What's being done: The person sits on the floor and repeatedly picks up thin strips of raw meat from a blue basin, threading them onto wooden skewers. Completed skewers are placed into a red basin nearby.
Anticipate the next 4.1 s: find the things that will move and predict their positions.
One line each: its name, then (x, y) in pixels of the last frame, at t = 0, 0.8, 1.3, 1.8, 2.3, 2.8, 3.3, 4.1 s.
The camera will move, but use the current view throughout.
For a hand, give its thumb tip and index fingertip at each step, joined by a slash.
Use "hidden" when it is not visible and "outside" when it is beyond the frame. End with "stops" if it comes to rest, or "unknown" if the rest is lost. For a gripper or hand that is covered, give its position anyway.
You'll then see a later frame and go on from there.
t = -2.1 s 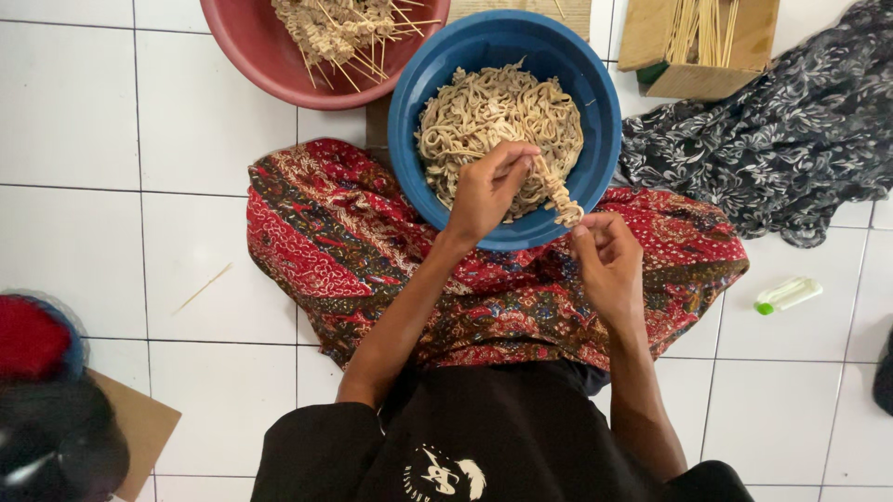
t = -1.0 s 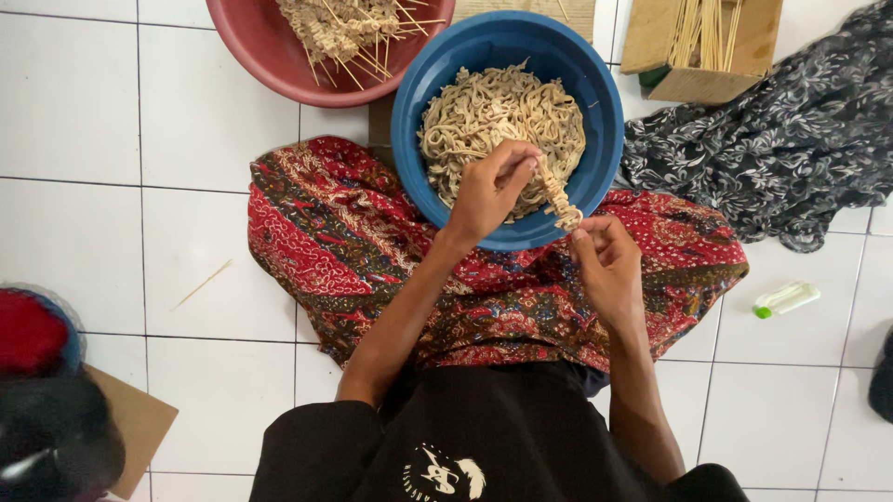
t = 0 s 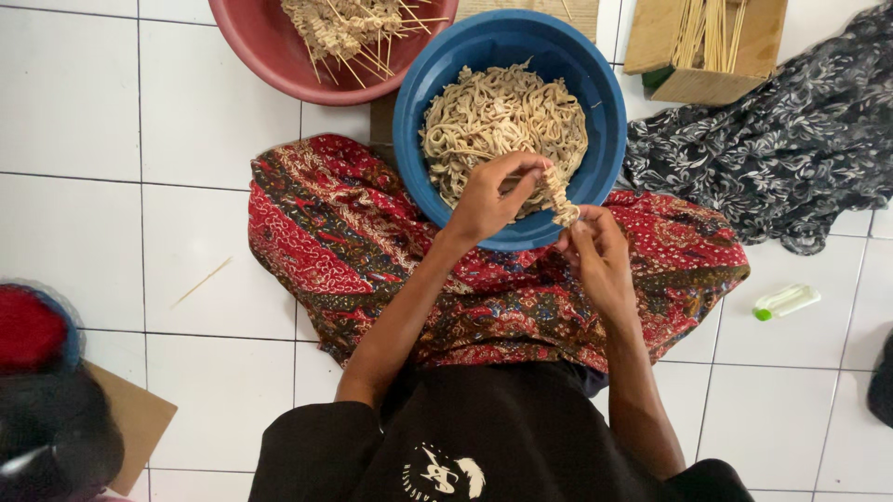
wooden skewer threaded with meat: (558, 195) (547, 188) (554, 184) (532, 176) (525, 154) (450, 62) hidden hidden
cardboard box of skewers: (706, 47) (706, 47) (706, 47) (706, 47) (706, 47) (706, 47) (706, 47) (750, 67)
left hand: (537, 175)/(549, 163) (531, 186)/(535, 184) (544, 184)/(550, 168) (521, 151)/(522, 143) (542, 180)/(542, 151) (462, 136)/(468, 129) (498, 147)/(493, 139) (501, 155)/(499, 143)
right hand: (577, 223)/(568, 218) (572, 174)/(569, 182) (541, 195)/(559, 143) (554, 210)/(550, 209) (547, 206)/(542, 204) (502, 122)/(501, 103) (732, 83)/(735, 76) (714, 158)/(702, 146)

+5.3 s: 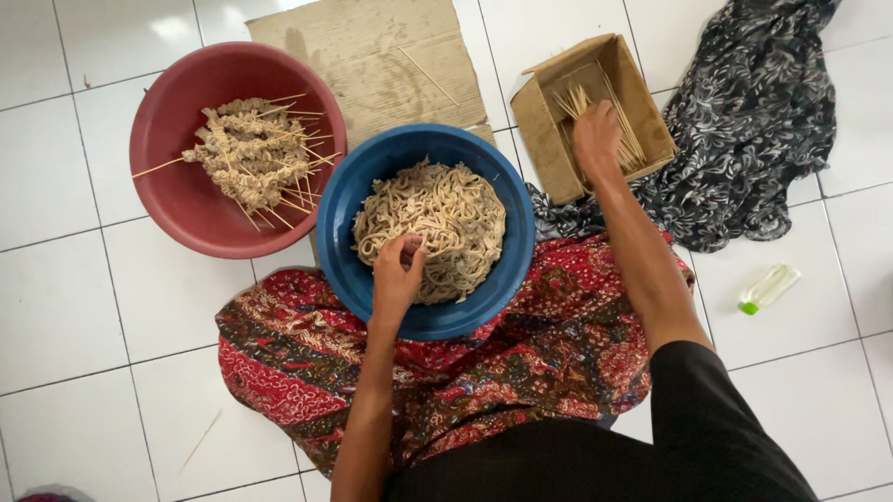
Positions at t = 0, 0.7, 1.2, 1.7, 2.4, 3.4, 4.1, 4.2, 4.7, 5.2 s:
bundle of bare wooden skewers: (586, 119) (577, 194) (447, 376) (450, 385) (760, 298) (809, 398) (822, 416) (789, 409) (843, 434) (821, 419)
left hand: (422, 247)/(418, 238) (424, 249)/(412, 233) (442, 278)/(507, 295) (410, 287)/(493, 297) (380, 293)/(416, 291) (382, 293)/(391, 292) stops
right hand: (583, 107)/(595, 104) (556, 179)/(573, 199) (437, 381)/(460, 390) (447, 389)/(467, 397) (749, 319)/(774, 331) (765, 391)/(776, 384) (767, 406)/(771, 400) (767, 414)/(775, 410) (756, 409)/(767, 403) (746, 384)/(758, 380)

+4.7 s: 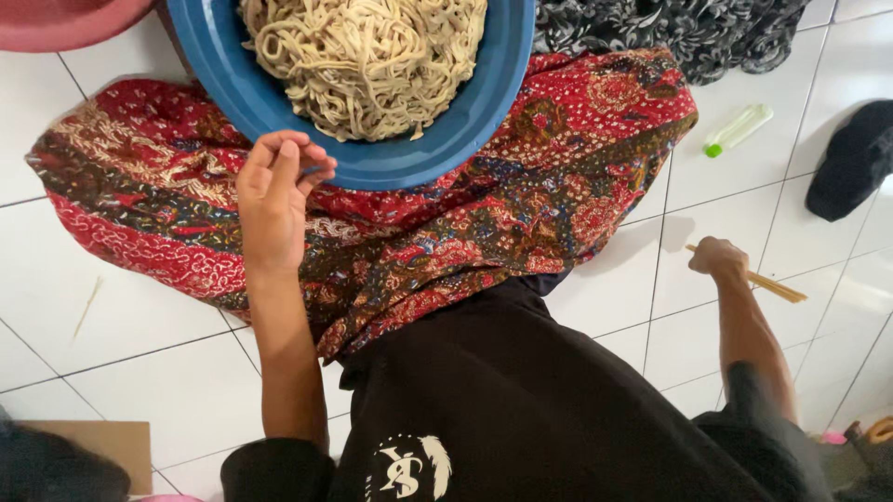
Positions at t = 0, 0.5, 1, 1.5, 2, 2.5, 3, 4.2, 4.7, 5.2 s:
bundle of bare wooden skewers: (746, 273) (734, 261) outside outside outside (574, 13) stops
single wooden skewer: hidden hidden hidden hidden hidden outside outside outside (432, 59) (430, 46)
thin strip of raw meat: hidden hidden hidden hidden hidden (374, 7) outside outside (395, 89) (381, 91)
left hand: (289, 146)/(302, 143) (291, 144)/(305, 139) (293, 136)/(310, 132) (269, 147)/(285, 144) (363, 38)/(352, 29) (403, 40)/(401, 26) outside (410, 108)/(418, 95) (355, 96)/(354, 90) (370, 102)/(372, 86)
right hand: (680, 254)/(689, 248) (678, 233)/(687, 229) outside outside outside outside outside outside (427, 78)/(425, 47) (416, 90)/(410, 88)

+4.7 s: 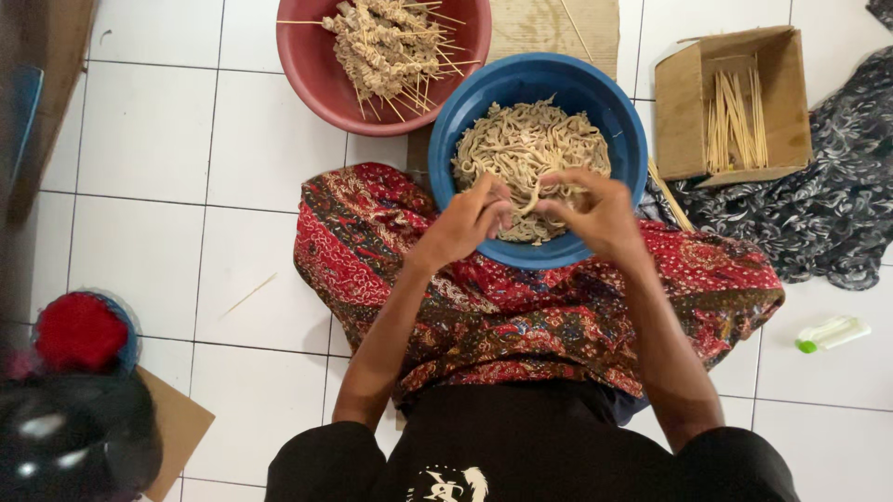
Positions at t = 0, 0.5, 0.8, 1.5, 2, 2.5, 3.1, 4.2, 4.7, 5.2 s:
single wooden skewer: (558, 192) (559, 184) (560, 183) (545, 202) (560, 201) (557, 211) (565, 213) (559, 202) (564, 211) (571, 208)
thin strip of raw meat: (529, 204) (520, 202) (534, 201) (533, 187) (551, 190) (549, 201) (557, 205) (552, 193) (558, 203) (567, 204)
left hand: (503, 200)/(503, 198) (511, 206)/(514, 199) (518, 190)/(527, 182) (525, 184)/(530, 172) (542, 201)/(537, 181) (537, 196)/(545, 185) (542, 199)/(546, 190) (541, 201)/(538, 183) (540, 197)/(547, 188) (548, 205)/(551, 197)
right hand: (552, 202)/(555, 186) (543, 206)/(538, 205) (563, 211)/(555, 193) (567, 231)/(560, 208) (573, 222)/(565, 200) (576, 232)/(568, 213) (583, 235)/(576, 216) (573, 222)/(567, 204) (578, 232)/(572, 212) (585, 224)/(581, 219)

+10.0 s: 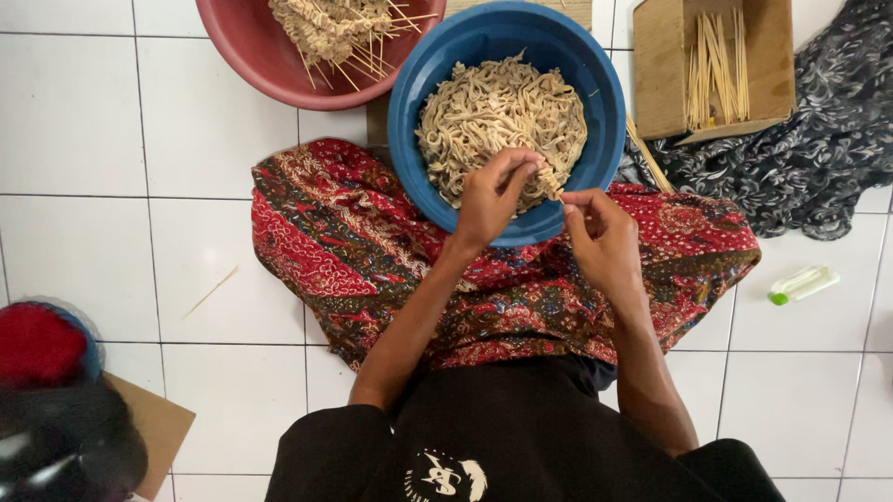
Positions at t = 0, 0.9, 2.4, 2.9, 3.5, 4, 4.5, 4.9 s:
single wooden skewer: (550, 183) (556, 190) (566, 186) (574, 182) (562, 187) stops
thin strip of raw meat: (547, 179) (555, 187) (565, 183) (573, 179) (561, 185) stops
right hand: (568, 206)/(564, 197) (573, 213)/(575, 209) (581, 211)/(583, 206) (588, 204)/(588, 201) (579, 211)/(580, 208) (579, 215)/(580, 209) (573, 202)/(575, 199) (575, 208)/(576, 204)

